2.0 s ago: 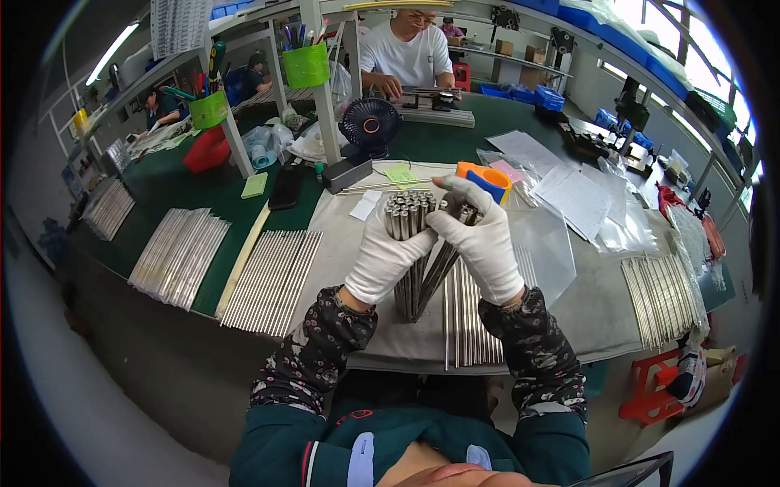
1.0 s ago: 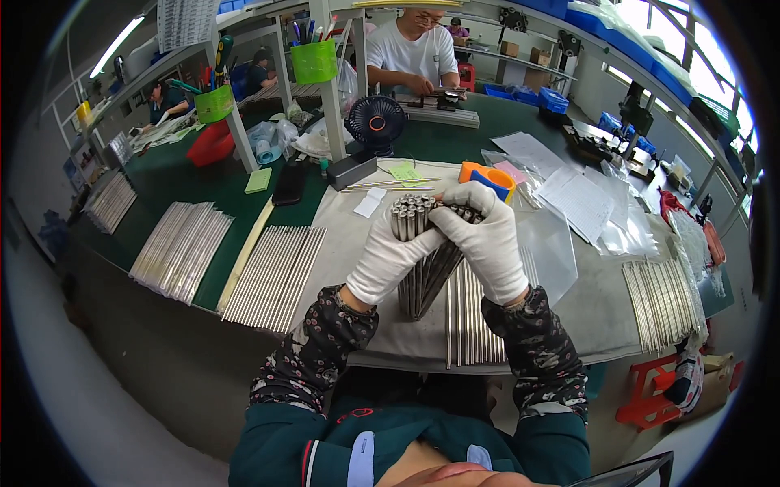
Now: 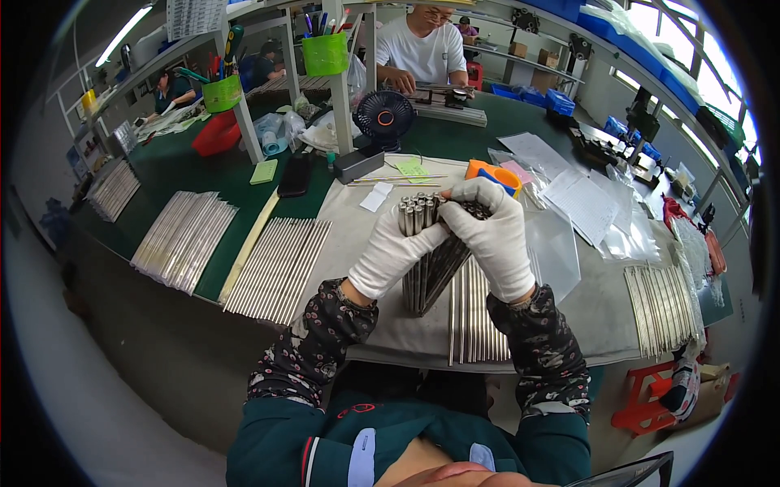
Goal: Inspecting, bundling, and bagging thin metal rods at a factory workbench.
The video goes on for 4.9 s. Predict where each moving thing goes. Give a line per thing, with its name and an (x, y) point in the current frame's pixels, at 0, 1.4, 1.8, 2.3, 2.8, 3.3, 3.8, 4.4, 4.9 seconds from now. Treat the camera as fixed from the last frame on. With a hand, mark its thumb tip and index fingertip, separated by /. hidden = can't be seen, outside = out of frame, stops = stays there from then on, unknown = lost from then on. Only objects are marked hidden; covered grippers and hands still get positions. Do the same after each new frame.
bundle of thin metal rods: (429, 253) (430, 254) (432, 253) (430, 263) (437, 258) (438, 254) (447, 242) (458, 288) (486, 358)
single thin metal rod: hidden hidden hidden hidden (406, 352) (455, 311) (443, 313) stops
left hand: (447, 225)/(446, 197) (444, 226)/(444, 218) (448, 229)/(438, 227) (447, 244)/(441, 228) (421, 390)/(415, 356) (449, 357)/(459, 347) (443, 284)/(442, 248) (432, 297)/(429, 278) (506, 289)/(520, 288)
right hand: (441, 211)/(443, 200) (436, 217)/(431, 196) (436, 209)/(434, 195) (421, 228)/(421, 211) (421, 214)/(424, 203) (424, 216)/(428, 207) (417, 261)/(428, 191) (532, 259)/(443, 260) (461, 443)/(453, 410)

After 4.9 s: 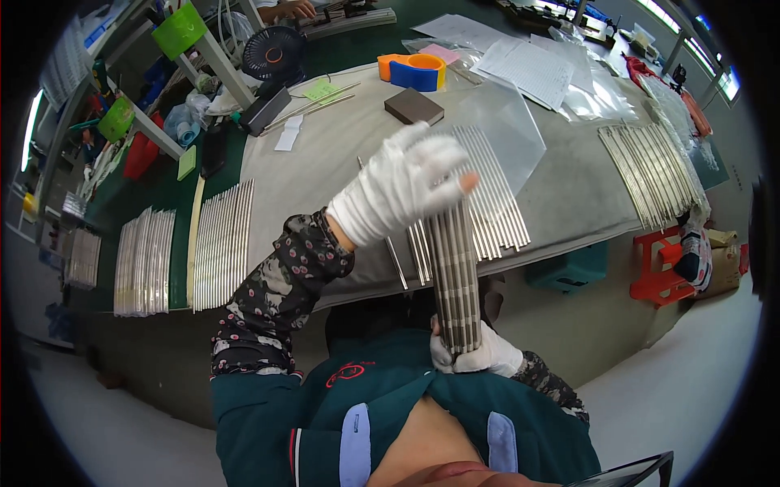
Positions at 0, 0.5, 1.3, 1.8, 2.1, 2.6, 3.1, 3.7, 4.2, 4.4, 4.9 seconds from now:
bundle of thin metal rods: (453, 268) (492, 264) (476, 264) (479, 267) (449, 284) (423, 292) (393, 287) (339, 216) (303, 228) (306, 209) (306, 209)
clear plastic bag: (490, 146) (487, 142) (477, 154) (426, 144) (384, 203) (389, 222) (364, 217) (332, 240) (309, 245) (307, 246) (314, 227)
left hand: (444, 183)/(459, 178) (421, 166)/(419, 163) (428, 176)/(418, 166) (384, 211)/(386, 208) (376, 226)/(373, 222) (375, 290)/(379, 287) (337, 273)/(332, 276) (334, 327)/(325, 336) (308, 328)/(302, 334) (314, 345)/(302, 340) (394, 240)/(433, 208)
right hand: (452, 373)/(434, 337) (480, 363)/(461, 326) (469, 362)/(449, 325) (468, 371)/(448, 326) (456, 380)/(435, 343) (447, 377)/(424, 348) (423, 352)/(397, 324) (350, 290)/(343, 257) (333, 302)/(320, 266) (373, 348)/(351, 323) (518, 186)/(531, 192)

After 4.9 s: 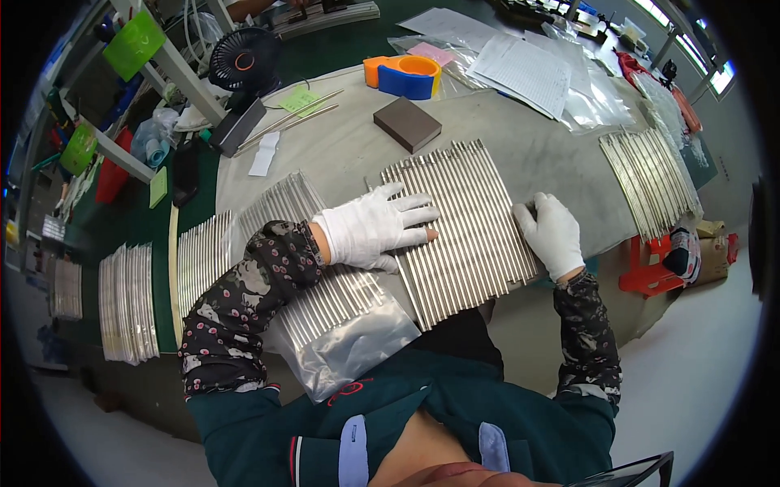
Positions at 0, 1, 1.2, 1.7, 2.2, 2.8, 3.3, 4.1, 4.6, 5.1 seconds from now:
bundle of thin metal rods: (461, 231) (420, 273) (429, 270) (408, 147) (432, 144) (396, 142) (397, 147) (398, 156) (390, 164) (384, 191)
dark brown sanding block: (407, 124) (407, 124) (407, 124) (407, 124) (407, 124) (422, 86) (443, 33) (398, 72) (377, 76) (351, 120)
left hand: (391, 270)/(432, 235) (391, 314)/(461, 266) (402, 308)/(476, 278) (437, 160)/(421, 123) (452, 190)/(441, 142) (436, 126)/(413, 89) (429, 115)/(412, 88) (447, 100)/(434, 66) (437, 105)/(427, 70) (435, 143)/(409, 91)
right hand: (521, 207)/(532, 210) (469, 323)/(450, 334) (474, 327)/(426, 320) (465, 128)/(466, 73) (390, 160)/(403, 103) (412, 107)/(429, 82) (465, 57)/(461, 23) (414, 111)/(421, 49) (395, 117)/(397, 54) (383, 150)/(367, 92)

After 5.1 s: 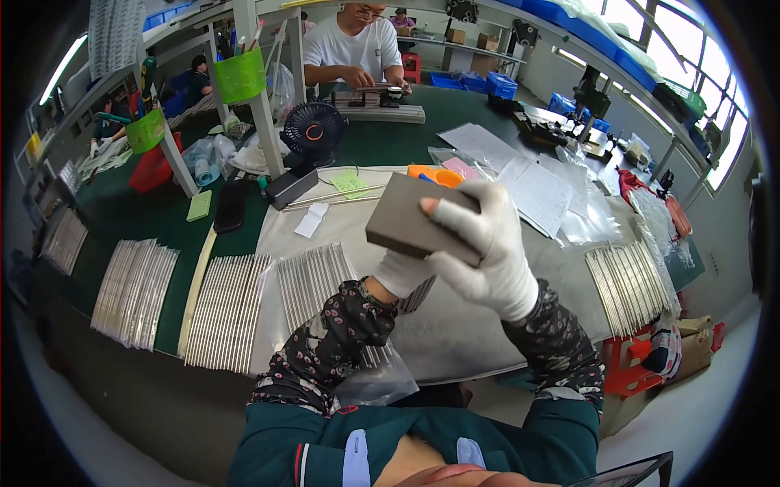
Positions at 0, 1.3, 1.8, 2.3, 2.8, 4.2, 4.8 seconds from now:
bundle of thin metal rods: (420, 274) (435, 251) (433, 245) (469, 267) (371, 393) (316, 435) (313, 434)
dark brown sanding block: (423, 220) (450, 188) (485, 258) (489, 262) stops
left hand: (465, 247)/(455, 206) (473, 246)/(474, 207) (459, 240)/(454, 224) (440, 327)/(433, 311) (302, 395)/(318, 405) (297, 434)/(304, 429) (296, 444)/(302, 434)
right hand: (435, 245)/(437, 205) (460, 224)/(463, 182) (481, 278)/(495, 257) (476, 231)/(479, 226) (365, 420)/(375, 374) (306, 454)/(297, 439) (304, 455)/(294, 438)

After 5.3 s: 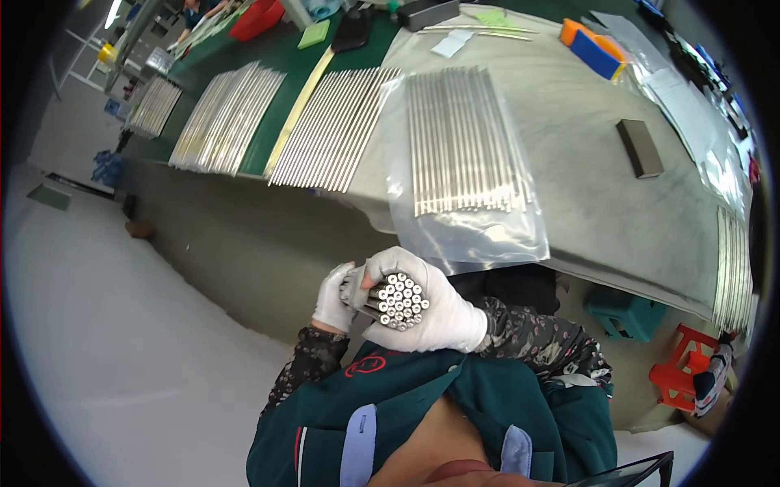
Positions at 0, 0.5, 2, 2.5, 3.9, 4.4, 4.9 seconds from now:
bundle of thin metal rods: (392, 300) (490, 159) (622, 107) (631, 111) (612, 108) (602, 113) (568, 260)
dark brown sanding block: (640, 147) (640, 147) (640, 147) (700, 75) (653, 109) (649, 157) (649, 157)
left hand: (343, 269)/(351, 258) (402, 41)/(388, 60) (650, 133)/(643, 90) (653, 125)/(644, 88) (635, 123)/(637, 89) (633, 99)/(624, 80) (457, 265)/(486, 203)
right hand: (368, 333)/(367, 287) (568, 176)/(543, 154) (588, 162)/(591, 113) (709, 104)/(709, 78) (648, 124)/(655, 109) (571, 184)/(578, 162) (552, 365)/(552, 329)

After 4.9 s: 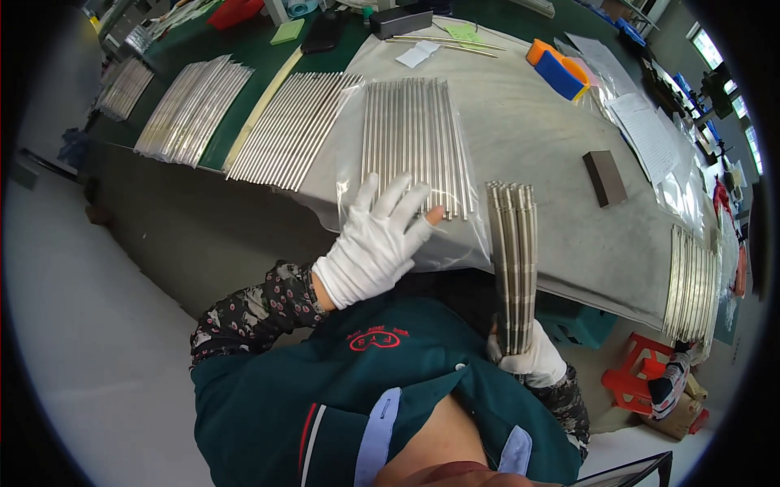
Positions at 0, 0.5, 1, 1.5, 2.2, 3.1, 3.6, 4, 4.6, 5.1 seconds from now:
bundle of thin metal rods: (414, 146) (414, 146) (414, 146) (414, 146) (469, 154) (483, 168) (467, 171) (474, 176) (471, 181) (473, 183)
bundle of thin metal rods: (514, 268) (442, 298) (451, 279) (423, 225) (473, 168) (497, 169) (510, 173) (525, 182) stops
clear plastic bag: (412, 170) (416, 168) (407, 157) (403, 158) (473, 168) (489, 187) (488, 192) (496, 197) stops
left hand: (406, 265)/(437, 209) (387, 238)/(382, 234) (425, 209)/(412, 204) (432, 244)/(416, 236) (500, 261)/(501, 257) (483, 216)/(494, 168) (459, 244)/(480, 173) (464, 256)/(492, 185) (454, 258)/(484, 190) (431, 269)/(466, 199)
right hand: (496, 365)/(496, 331) (457, 386)/(447, 342) (462, 365)/(457, 346) (430, 306)/(417, 286) (465, 200)/(457, 181) (466, 251)/(484, 186) (476, 255)/(489, 208) (473, 258)/(492, 214) (495, 247)/(532, 206) (491, 275)/(523, 235)

